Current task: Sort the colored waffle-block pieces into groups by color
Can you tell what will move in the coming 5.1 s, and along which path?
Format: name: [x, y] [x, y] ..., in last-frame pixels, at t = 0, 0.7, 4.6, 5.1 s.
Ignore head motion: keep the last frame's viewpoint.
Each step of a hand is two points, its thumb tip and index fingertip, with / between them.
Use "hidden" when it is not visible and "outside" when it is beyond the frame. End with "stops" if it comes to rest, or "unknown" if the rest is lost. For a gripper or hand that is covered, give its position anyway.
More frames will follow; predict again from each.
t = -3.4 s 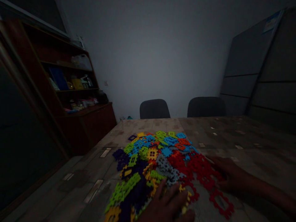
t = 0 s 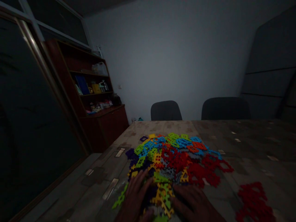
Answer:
pile of mixed-color waffle blocks: [169, 166] [168, 163] [168, 181] [168, 172]
left hand: [150, 210]/[151, 182] [144, 139]/[141, 138] outside unknown

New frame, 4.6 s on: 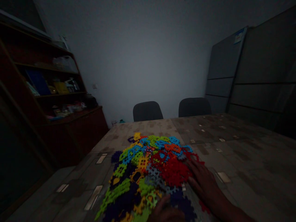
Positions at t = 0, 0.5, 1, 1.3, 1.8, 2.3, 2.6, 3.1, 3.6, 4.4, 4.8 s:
pile of mixed-color waffle blocks: [153, 173] [150, 157] [147, 171] [156, 170] [158, 167] [155, 166] [152, 167] [155, 167] stops
purple square waffle block: [184, 208] [184, 208] [184, 208] [184, 208] [184, 208] [184, 208] [184, 208] [189, 214] [189, 215] outside [206, 220]
right hand: [191, 177]/[187, 164] [208, 169]/[202, 167] [198, 171]/[193, 170] [207, 182]/[197, 164] [198, 188]/[188, 171] [199, 170]/[195, 163] [193, 175]/[187, 166] outside/[182, 209] outside/[184, 198] outside/[198, 219] outside/[198, 210]

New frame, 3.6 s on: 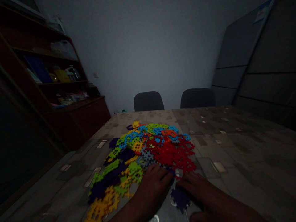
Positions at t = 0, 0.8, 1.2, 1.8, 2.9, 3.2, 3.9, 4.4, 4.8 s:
purple square waffle block: [180, 198] [192, 210] [196, 204] [194, 199] [200, 147] [182, 151] [186, 135] [188, 156] [184, 202]
purple square waffle block: [170, 171] [170, 173] [169, 177] [168, 174] [166, 179] [166, 178] [173, 192] [181, 204] [182, 208]
left hand: [169, 181]/[173, 179] [171, 183]/[171, 182] [172, 186]/[172, 173] [163, 184]/[169, 180] [164, 186]/[170, 171] [164, 184]/[171, 172] [174, 196]/[178, 179] [152, 163]/[156, 154] [144, 157]/[150, 152]
right hand: outside/[176, 184] outside/[188, 202] [209, 219]/[188, 195] [207, 215]/[184, 187] [196, 152]/[195, 147] [179, 156]/[180, 151] [181, 133]/[183, 133] [187, 163]/[186, 154] outside/[176, 195]

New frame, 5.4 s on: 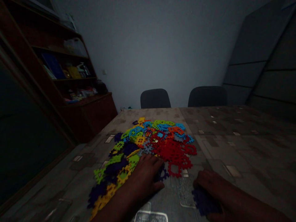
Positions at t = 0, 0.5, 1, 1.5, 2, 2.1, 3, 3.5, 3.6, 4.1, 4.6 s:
purple square waffle block: [204, 200] [203, 196] [203, 196] [207, 198] [208, 200] [208, 199] [208, 200] [203, 198] [203, 198] [205, 199] [193, 194]
purple square waffle block: [204, 204] [203, 200] [203, 200] [206, 202] [206, 203] [206, 202] [207, 203] [203, 201] [202, 201] [204, 202] [192, 197]
purple triangular waffle block: [162, 173] [162, 173] [164, 174] [166, 174] [168, 175] [179, 191] [176, 209] stops
left hand: [162, 188]/[165, 165] [154, 162]/[159, 159] [164, 173]/[169, 171] [163, 172]/[167, 169] [166, 181]/[174, 173] [170, 183]/[178, 171] [166, 192]/[166, 191] [150, 192]/[158, 184] [150, 191]/[160, 180] [148, 199]/[157, 180] [148, 196]/[157, 185]
right hand: [214, 217]/[195, 193] [210, 216]/[191, 186] [214, 218]/[192, 187] [216, 217]/[192, 183] [219, 221]/[192, 185] [220, 219]/[192, 187] [218, 218]/[192, 188] [210, 216]/[187, 184] [209, 216]/[187, 181] [218, 217]/[190, 178] [198, 211]/[180, 179]

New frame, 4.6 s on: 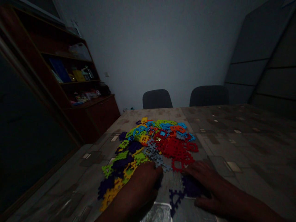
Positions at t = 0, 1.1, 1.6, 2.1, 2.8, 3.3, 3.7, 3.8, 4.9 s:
purple square waffle block: [194, 186] [196, 188] [196, 188] [189, 190] [188, 192] stops
purple triangular waffle block: [176, 199] [212, 180] [210, 184] hidden hidden [205, 187] [205, 176] [210, 172] [210, 172]
purple square waffle block: [158, 183] [196, 184] [191, 189] [188, 188] [187, 190] stops
small bunch of purple waffle blocks: hidden hidden hidden [135, 146] [135, 146] [135, 144] [126, 156] [124, 157] [173, 163]
left hand: [152, 189]/[160, 179] [196, 200]/[199, 180] [193, 210]/[193, 183] [182, 212]/[185, 173] [184, 214]/[187, 173] [135, 161]/[140, 152] [124, 154]/[129, 149] [123, 157]/[127, 153] [169, 170]/[175, 166]
right hand: [199, 202]/[182, 173] [222, 186]/[211, 180] [212, 191]/[204, 182] [199, 211]/[182, 179] [202, 209]/[182, 175] [211, 191]/[199, 181] [206, 171]/[199, 169] unknown

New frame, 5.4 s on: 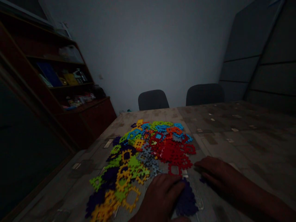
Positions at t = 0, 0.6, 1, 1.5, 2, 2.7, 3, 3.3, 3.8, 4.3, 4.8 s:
small bunch of purple waffle blocks: [185, 191] [185, 194] [185, 196] [185, 198] [184, 199] [185, 197] [184, 198] [195, 188] [189, 198] [189, 199] [185, 197]
left hand: outside/[186, 186] outside/[184, 176] outside/[179, 176] [173, 211]/[173, 171] [157, 169]/[160, 155] [156, 169]/[162, 157] [158, 170]/[163, 159] [158, 171]/[163, 160] [157, 171]/[164, 163] [155, 168]/[161, 160] [151, 178]/[158, 166]
right hand: [201, 172]/[194, 172] [197, 211]/[183, 177] [196, 217]/[179, 178] [192, 217]/[175, 178] [188, 216]/[171, 179] [192, 215]/[172, 177] [190, 212]/[171, 177] [199, 201]/[182, 167] [199, 216]/[177, 177] [195, 216]/[176, 179] [192, 196]/[182, 176]

